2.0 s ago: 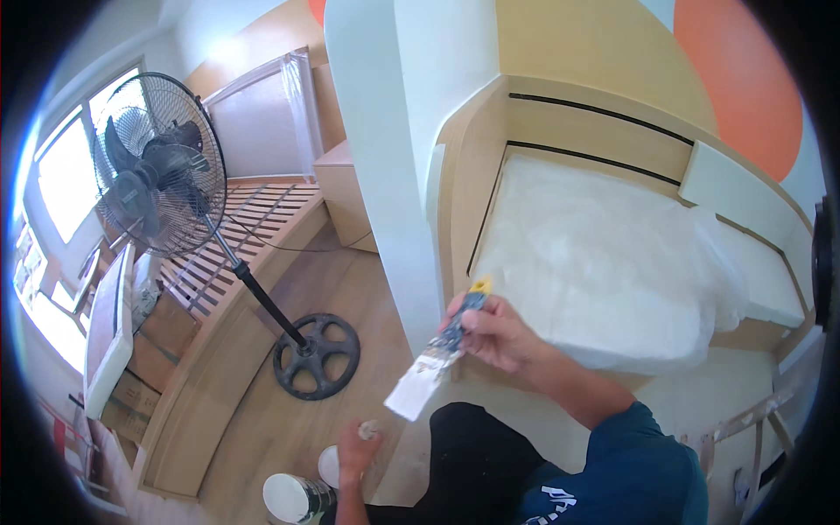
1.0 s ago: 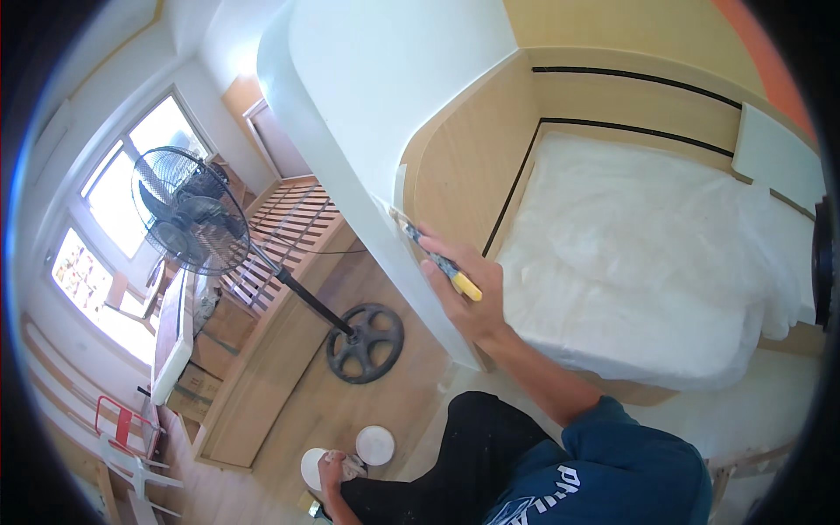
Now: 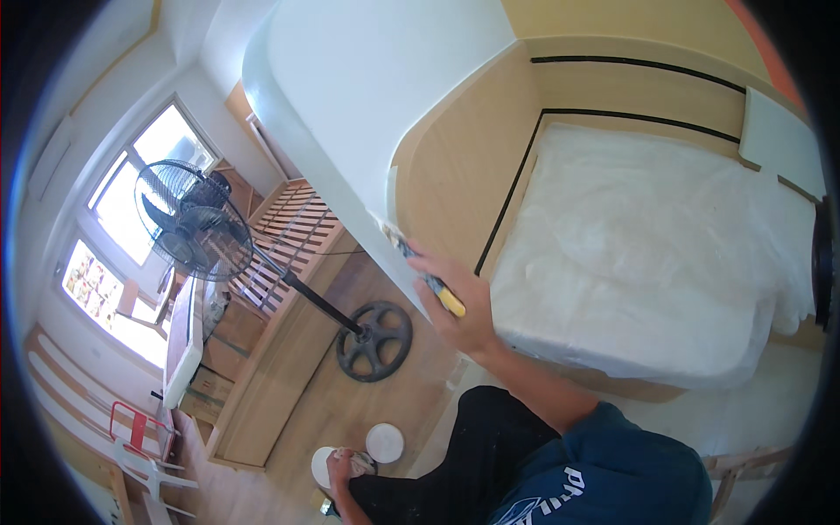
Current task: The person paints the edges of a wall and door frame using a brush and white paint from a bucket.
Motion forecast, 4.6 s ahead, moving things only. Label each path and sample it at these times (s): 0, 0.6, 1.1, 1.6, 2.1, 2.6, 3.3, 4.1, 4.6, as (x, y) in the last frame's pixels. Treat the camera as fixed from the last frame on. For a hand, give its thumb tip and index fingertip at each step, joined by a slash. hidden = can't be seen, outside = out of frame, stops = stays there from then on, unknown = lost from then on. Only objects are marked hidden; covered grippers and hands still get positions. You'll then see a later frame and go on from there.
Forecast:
paintbrush with blue and yellow handle: (416, 261) (435, 233) (385, 103) (372, 102) (353, 90) (388, 157) (380, 215) (381, 224) (388, 251)
right hand: (422, 281)/(417, 262) (434, 250)/(436, 231) (406, 92)/(402, 103) (384, 88)/(385, 95) (350, 86)/(363, 85) (387, 151)/(400, 146) (369, 238)/(375, 211) (376, 247)/(378, 220) (390, 272)/(386, 248)

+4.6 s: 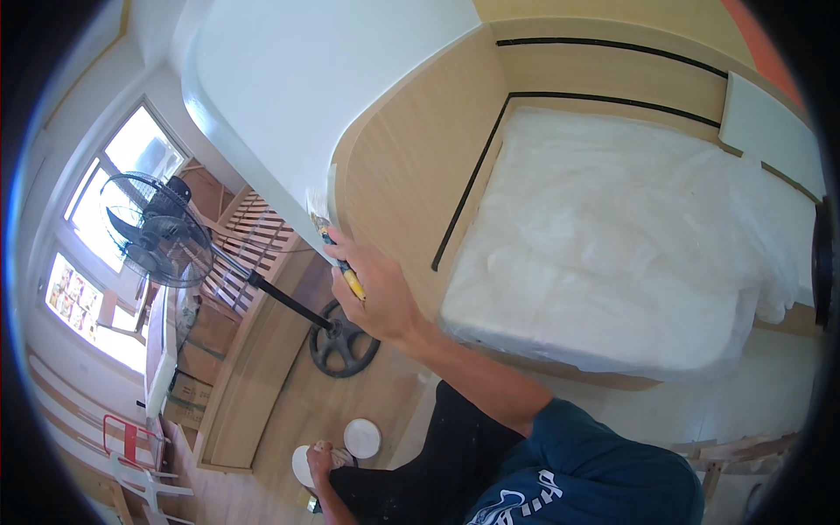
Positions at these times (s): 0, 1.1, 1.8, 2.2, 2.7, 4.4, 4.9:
paintbrush with blue and yellow handle: (335, 251) (343, 280) (364, 316) (364, 347) (371, 236) (350, 150) (391, 88)
right hand: (338, 273)/(332, 248) (344, 306)/(340, 284) (363, 336)/(364, 291) (375, 364)/(370, 353) (379, 251)/(376, 238) (360, 135)/(357, 132) (388, 98)/(388, 86)

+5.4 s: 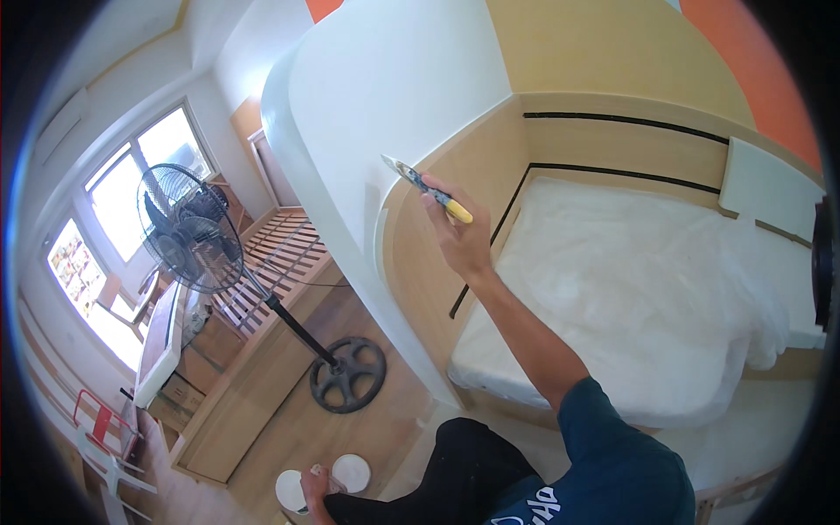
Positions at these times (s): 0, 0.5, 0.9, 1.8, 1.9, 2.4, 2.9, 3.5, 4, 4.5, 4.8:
paintbrush with blue and yellow handle: (425, 188) (422, 253) (447, 148) (391, 244) (390, 260) (424, 358) (380, 374) (379, 352) (391, 356) (416, 389) (413, 422)
right hand: (424, 201)/(423, 183) (420, 263)/(418, 241) (456, 144)/(447, 140) (398, 256)/(388, 234) (396, 274)/(385, 250) (436, 377)/(425, 363) (381, 406)/(364, 400) (367, 376)/(361, 369) (378, 380)/(377, 372) (402, 408)/(404, 401) (407, 425)/(409, 420)

